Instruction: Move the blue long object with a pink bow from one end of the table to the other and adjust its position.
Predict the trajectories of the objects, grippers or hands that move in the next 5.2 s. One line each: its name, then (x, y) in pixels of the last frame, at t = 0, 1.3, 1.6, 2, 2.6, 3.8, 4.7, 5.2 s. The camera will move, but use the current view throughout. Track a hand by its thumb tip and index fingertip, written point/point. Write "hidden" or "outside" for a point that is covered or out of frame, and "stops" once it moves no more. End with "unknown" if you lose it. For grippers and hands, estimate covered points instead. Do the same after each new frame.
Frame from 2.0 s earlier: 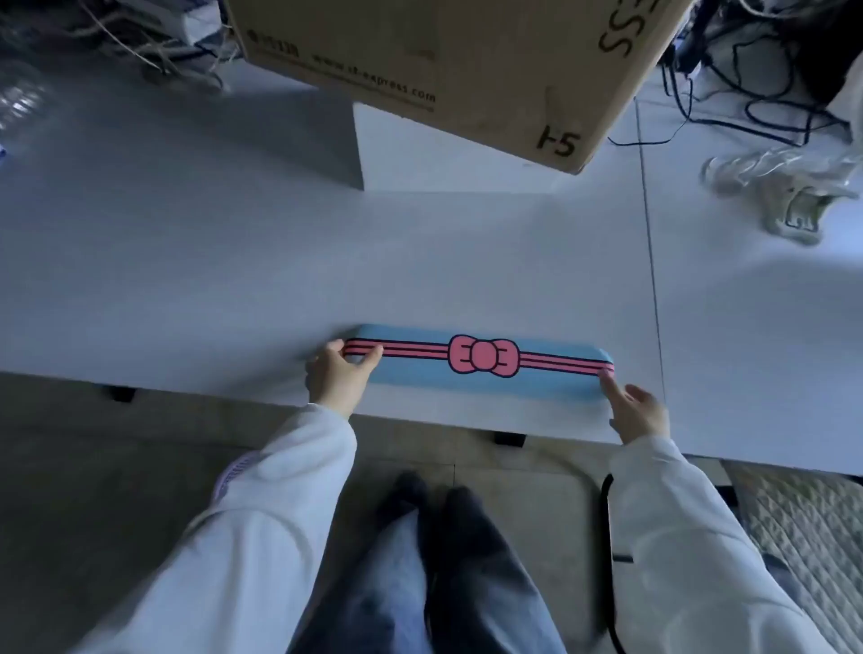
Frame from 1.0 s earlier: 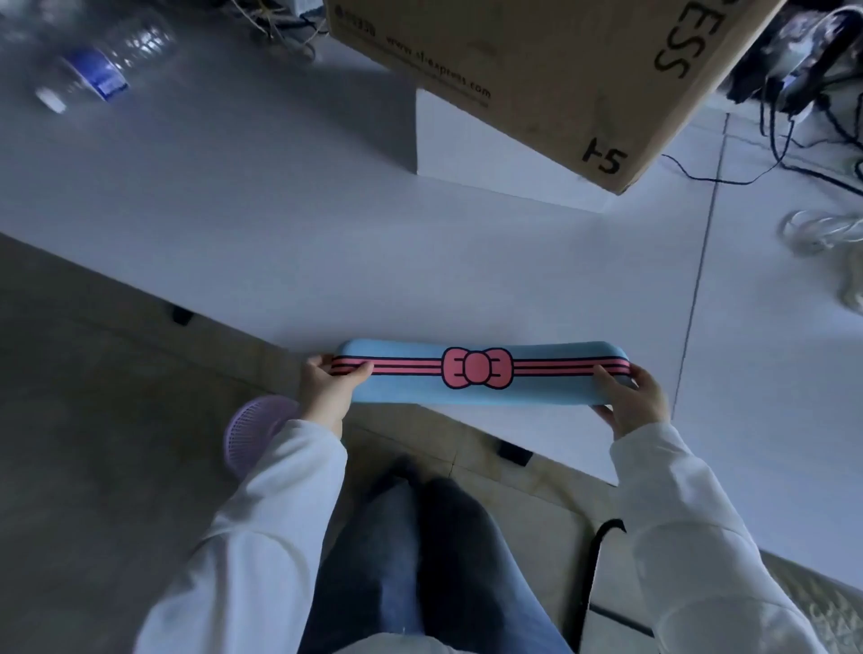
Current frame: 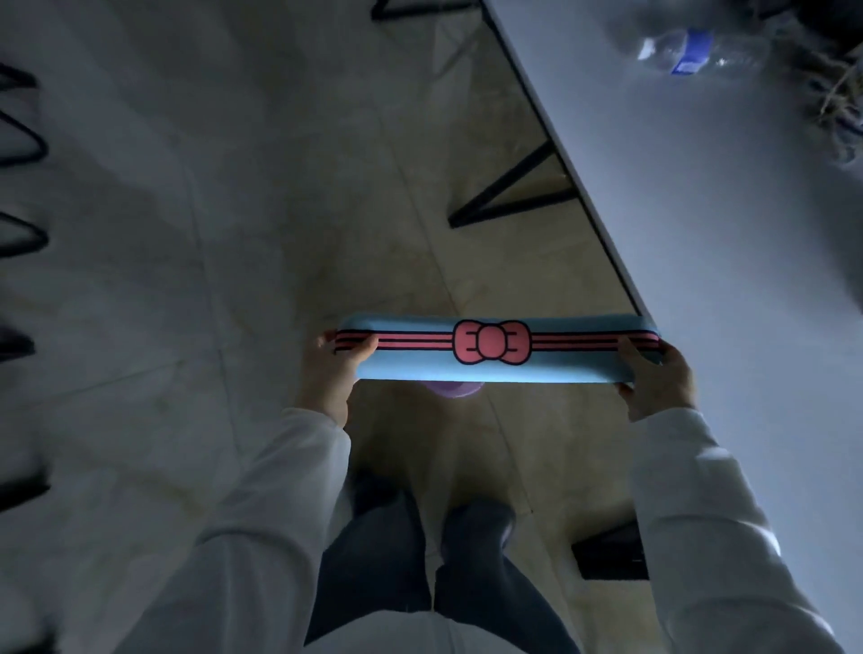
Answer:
blue wrist rest with pink bow: (492, 347) (289, 84) (278, 16) outside outside outside outside outside
left hand: (378, 334)/(359, 331) (179, 83)/(158, 93) (179, 5)/(161, 12) outside outside outside outside outside
right hand: (622, 335)/(635, 333) (385, 51)/(404, 61) outside/(392, 7) outside outside outside outside outside

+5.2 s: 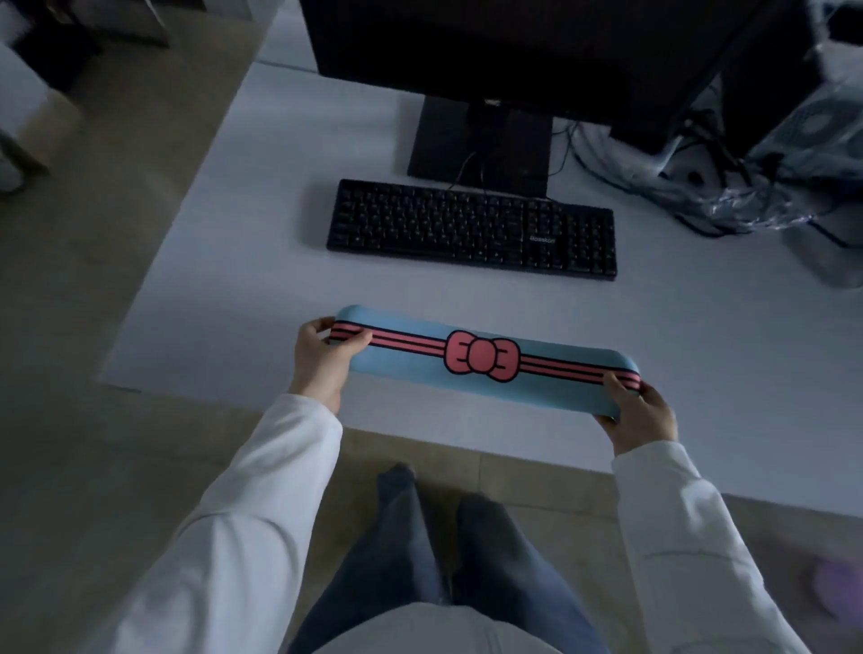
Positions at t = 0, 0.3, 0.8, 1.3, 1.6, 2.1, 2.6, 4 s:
blue wrist rest with pink bow: (481, 359) (483, 378) (473, 368) (473, 371) (474, 372) (467, 343) stops
left hand: (371, 329)/(341, 320) (388, 321)/(368, 310) (377, 291)/(355, 278) (383, 301)/(358, 293) (398, 306)/(378, 308) (363, 311)/(357, 308) (395, 311)/(379, 296) (362, 324)/(355, 306)
right hand: (604, 371)/(607, 371) (598, 416)/(600, 413) (596, 409)/(621, 417) (583, 406)/(611, 425) (577, 403)/(584, 412) (572, 337)/(589, 329) (568, 328)/(586, 309) (609, 371)/(646, 349)

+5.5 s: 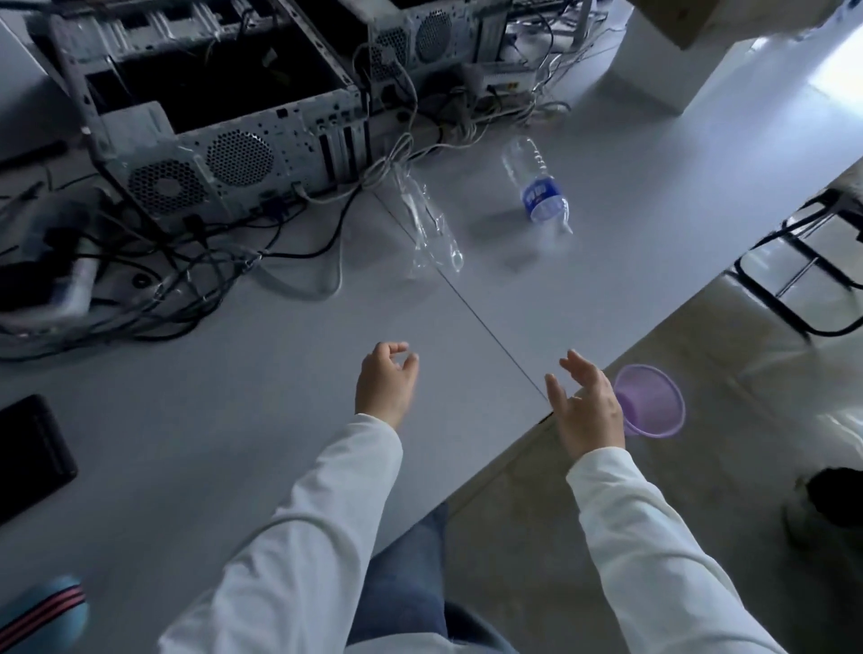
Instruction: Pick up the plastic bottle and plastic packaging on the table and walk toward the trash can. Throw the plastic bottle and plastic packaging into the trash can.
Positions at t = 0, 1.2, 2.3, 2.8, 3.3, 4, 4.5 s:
clear plastic bottle with blue label: (538, 189) (538, 189) (584, 189) (729, 255) outside (734, 406) (668, 397)
clear plastic packaging: (429, 224) (429, 224) (498, 224) (629, 248) (775, 317) (671, 384) (649, 381)
left hand: (411, 356)/(404, 350) (450, 201)/(394, 207) (523, 216)/(485, 216) (658, 248)/(620, 237) (812, 319)/(772, 300) (692, 386)/(669, 373) (673, 385)/(641, 366)
right hand: (548, 376)/(568, 351) (540, 192)/(568, 182) (577, 205)/(584, 211) (721, 254)/(704, 281) outside (740, 405)/(728, 418) (702, 398)/(691, 424)

